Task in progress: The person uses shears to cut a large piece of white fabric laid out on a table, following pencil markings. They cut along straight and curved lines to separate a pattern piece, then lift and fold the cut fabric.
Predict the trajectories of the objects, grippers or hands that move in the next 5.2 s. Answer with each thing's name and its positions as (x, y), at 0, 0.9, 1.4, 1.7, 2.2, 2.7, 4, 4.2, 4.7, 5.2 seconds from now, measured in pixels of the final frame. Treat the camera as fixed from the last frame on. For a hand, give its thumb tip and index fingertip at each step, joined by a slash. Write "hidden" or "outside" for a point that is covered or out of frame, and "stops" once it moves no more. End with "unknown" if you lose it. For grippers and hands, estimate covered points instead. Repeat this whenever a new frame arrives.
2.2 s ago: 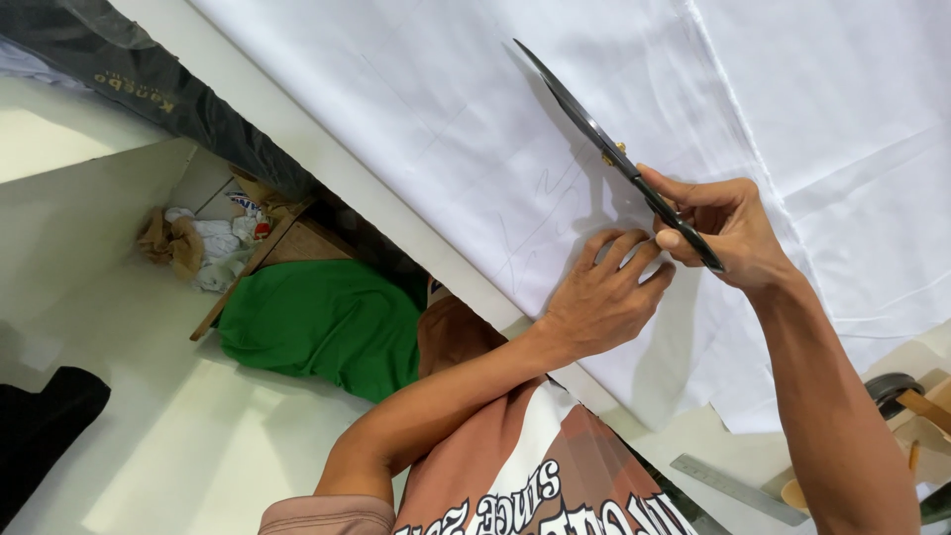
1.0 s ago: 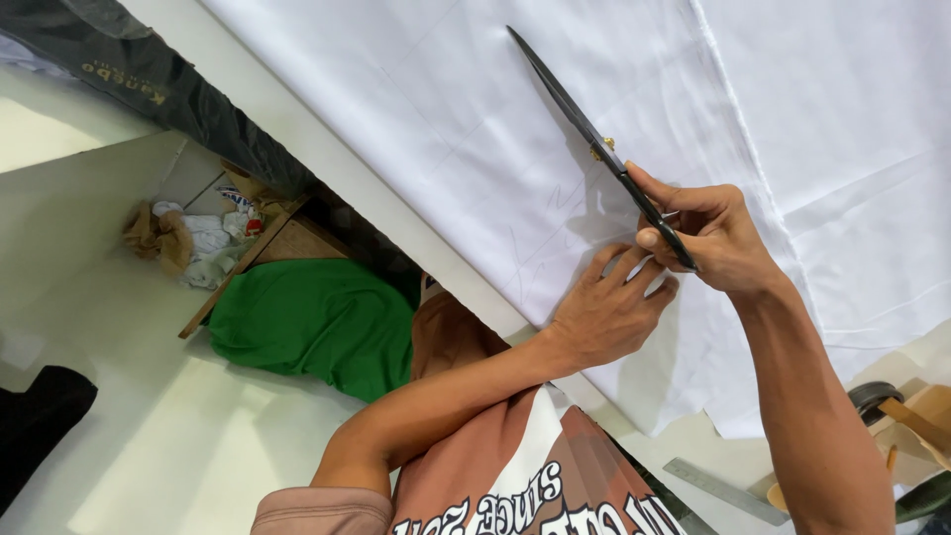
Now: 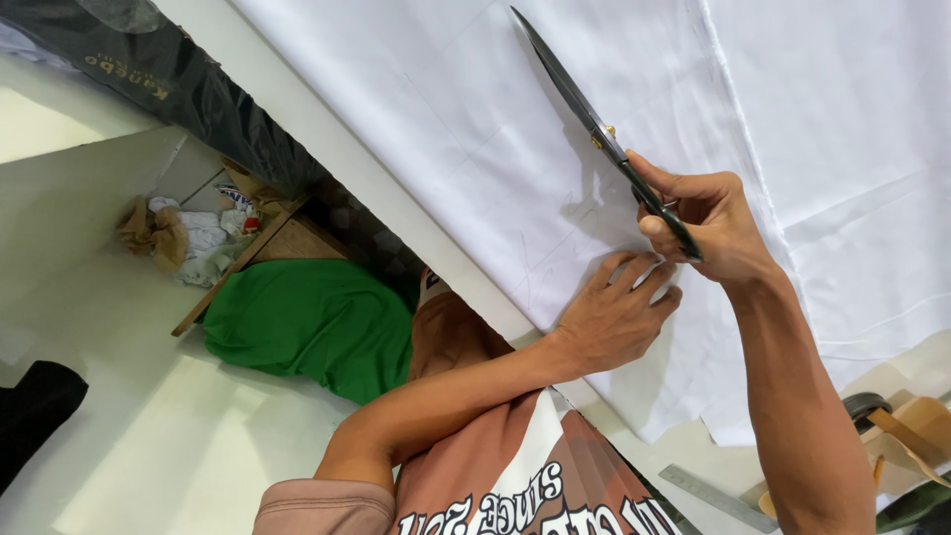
black tailor's shears: (606, 140) (597, 130) (669, 203) (837, 341) (783, 430) (695, 421) (578, 356) (582, 355) (468, 325) (279, 275)
left hand: (658, 307)/(667, 299) (657, 309)/(668, 299) (643, 306)/(660, 309) (678, 408)/(702, 395) outside outside (389, 377)/(391, 372) (389, 370)/(392, 364) (341, 320)/(345, 309) (405, 50)/(424, 10)
right hand: (642, 224)/(633, 164) (629, 215)/(622, 153) (699, 288)/(695, 222) (777, 417)/(829, 359) (722, 469)/(766, 438) (638, 470)/(688, 437) (513, 412)/(570, 379) (511, 408)/(574, 378) (387, 388)/(462, 353) (194, 345)/(281, 297)

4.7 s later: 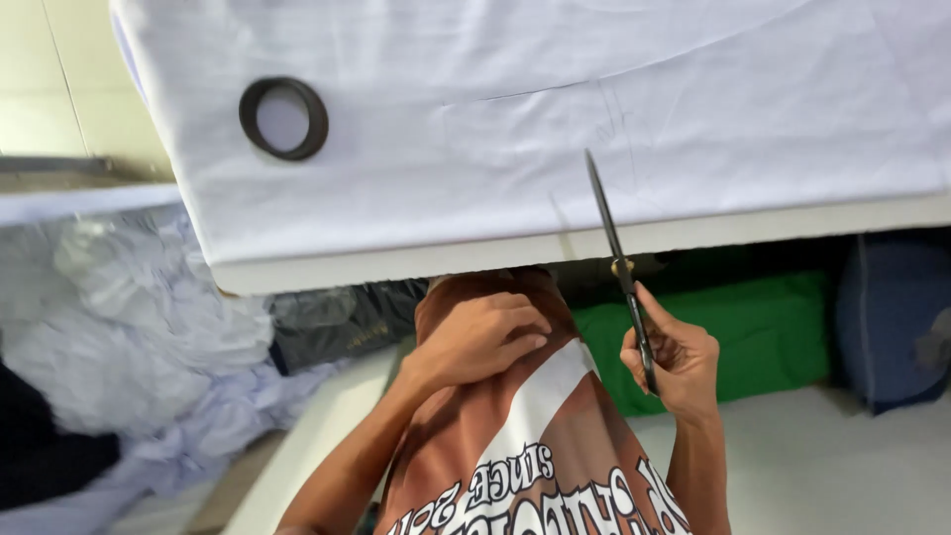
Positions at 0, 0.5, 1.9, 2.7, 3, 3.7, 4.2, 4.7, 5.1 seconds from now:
black tailor's shears: (623, 269) (497, 348) (471, 307) (472, 299) (470, 290) (473, 276) (472, 272) (466, 245) (466, 247)
left hand: (542, 337)/(541, 332) (428, 190)/(416, 169) (435, 204)/(420, 163) (439, 208)/(421, 163) (438, 206)/(421, 165) stops
right hand: (617, 354)/(639, 288) (495, 415)/(511, 358) (455, 373)/(476, 331) (455, 361)/(478, 316) (453, 352)/(476, 311) (460, 342)/(482, 298) (456, 340)/(479, 298) (447, 316)/(473, 272) (448, 316)/(472, 272)

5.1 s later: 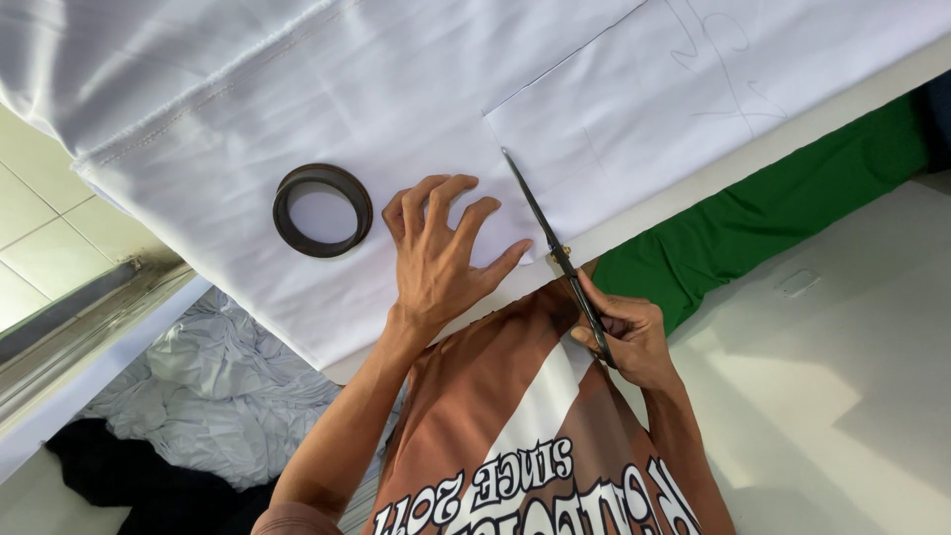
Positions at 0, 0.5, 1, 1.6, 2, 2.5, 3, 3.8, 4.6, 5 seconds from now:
black tailor's shears: (559, 254) (555, 240) (553, 237) (551, 230) (550, 230) (576, 262) (613, 254) (719, 241) (908, 229) outside
left hand: (523, 236)/(494, 208) (523, 234)/(493, 206) (516, 231)/(493, 206) (517, 230)/(494, 206) (516, 229)/(493, 206) (427, 228)/(391, 217) (369, 205)/(274, 179) (447, 208)/(362, 168) (817, 57)/outside (887, 138)/(880, 119)
right hand: (572, 332)/(579, 279) (566, 318)/(572, 262) (566, 315)/(571, 260) (560, 309)/(566, 254) (564, 311)/(569, 253) (591, 341)/(592, 285) (619, 337)/(628, 281) (683, 321)/(718, 273) (841, 294)/(900, 255) (907, 282)/(949, 225)

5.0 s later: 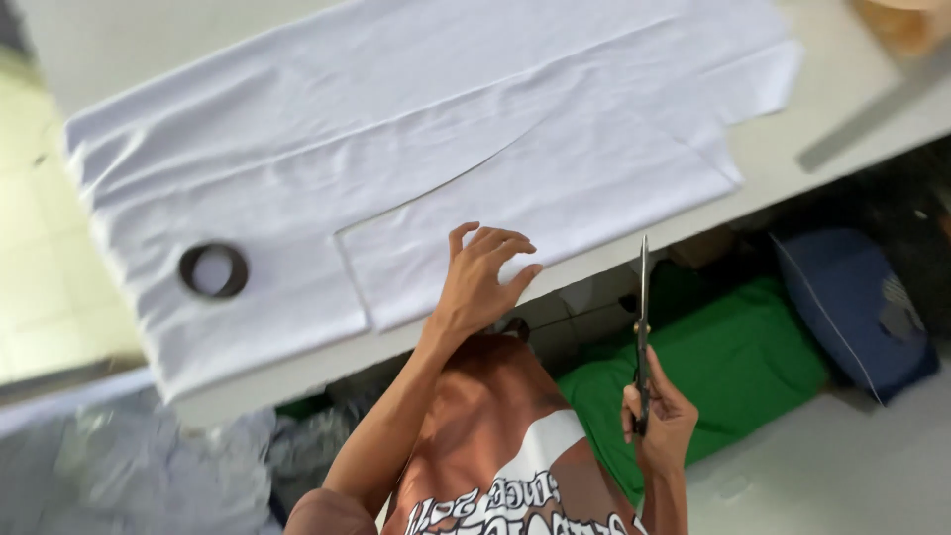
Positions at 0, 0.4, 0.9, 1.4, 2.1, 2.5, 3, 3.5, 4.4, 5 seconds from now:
black tailor's shears: (642, 328) (446, 311) (405, 307) (394, 319) (394, 302) (395, 284) (369, 289) (350, 291) (363, 294) (360, 298)
large white fabric: (431, 163) (431, 163) (431, 163) (414, 181) (391, 176) (384, 177) (369, 181) (369, 181) (362, 193) (352, 198)
left hand: (535, 263)/(529, 252) (296, 256)/(295, 250) (382, 156)/(371, 112) (392, 139)/(391, 126) (375, 124)/(396, 112) (379, 125)/(398, 112) (375, 125)/(374, 107) (265, 188)/(266, 177) (327, 320)/(315, 311) (318, 312)/(306, 311)
right hand: (624, 391)/(649, 350) (469, 370)/(465, 322) (410, 371)/(420, 326) (390, 380)/(403, 334) (383, 361)/(401, 319) (387, 343)/(401, 302) (364, 344)/(380, 302) (347, 345)/(364, 305) (372, 353)/(375, 313) (359, 358)/(370, 313)

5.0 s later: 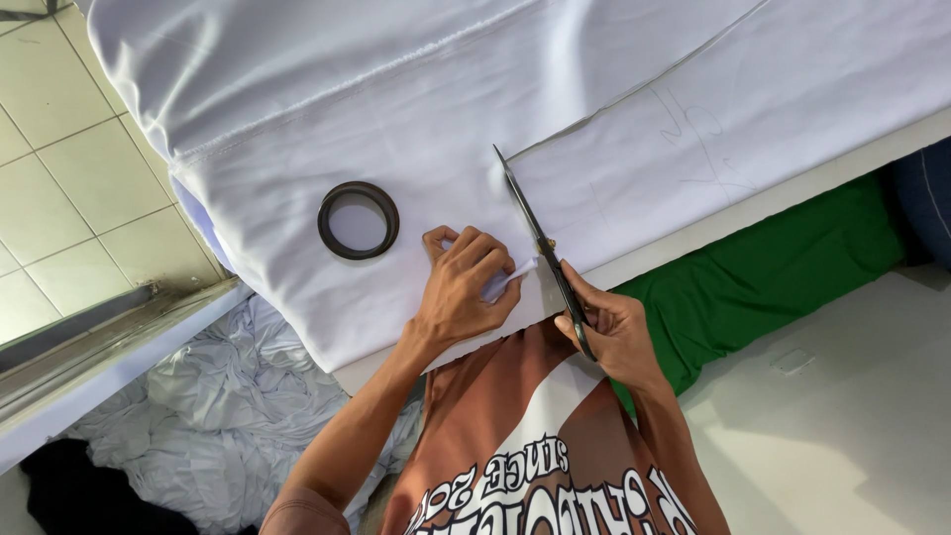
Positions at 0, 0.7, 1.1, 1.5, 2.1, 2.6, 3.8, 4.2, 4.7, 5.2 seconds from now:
black tailor's shears: (545, 247) (541, 249) (534, 235) (531, 222) (525, 206) (518, 189) (502, 150) (508, 159) (722, 239) (857, 270)
large white fabric: (520, 111) (517, 113) (517, 110) (521, 110) (523, 104) (528, 99) (527, 92) (522, 90) (525, 55) (525, 55)
left hand: (514, 273)/(507, 276) (515, 275)/(510, 276) (514, 275)/(510, 276) (514, 274)/(510, 275) (513, 276)/(508, 275) (511, 276)/(506, 276) (512, 275)/(504, 275) (519, 276)/(511, 276) (565, 306)/(563, 295) (747, 336)/(745, 327)
right hand: (558, 320)/(563, 265) (551, 322)/(556, 272) (547, 308)/(552, 257) (540, 295)/(545, 246) (536, 277)/(542, 227) (532, 261)/(536, 214) (517, 224)/(521, 176) (521, 232)/(526, 178) (720, 315)/(722, 260) (835, 335)/(845, 294)

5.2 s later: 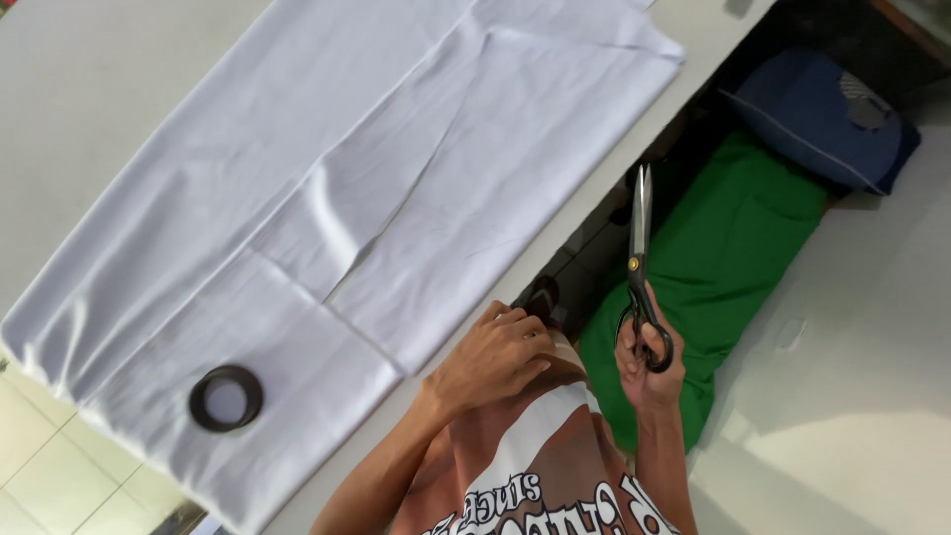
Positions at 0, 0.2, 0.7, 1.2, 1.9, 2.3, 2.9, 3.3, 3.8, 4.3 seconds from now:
black tailor's shears: (636, 265) (690, 254) (781, 194) (774, 72) outside outside outside outside outside outside
large white fabric: (319, 215) (319, 215) (319, 215) (319, 215) (415, 143) (442, 151) (457, 163) (467, 167) (486, 166) (485, 168)
left hand: (548, 363)/(545, 356) (616, 313)/(612, 308) (703, 181)/(705, 169) outside outside outside (717, 36)/(712, 32) (714, 54)/(709, 48) (710, 68)/(705, 65) (705, 70)/(698, 68)
right hand: (646, 326)/(646, 285) (698, 311)/(698, 273) (792, 251)/(789, 216) (813, 115)/(792, 88) outside outside outside outside outside outside

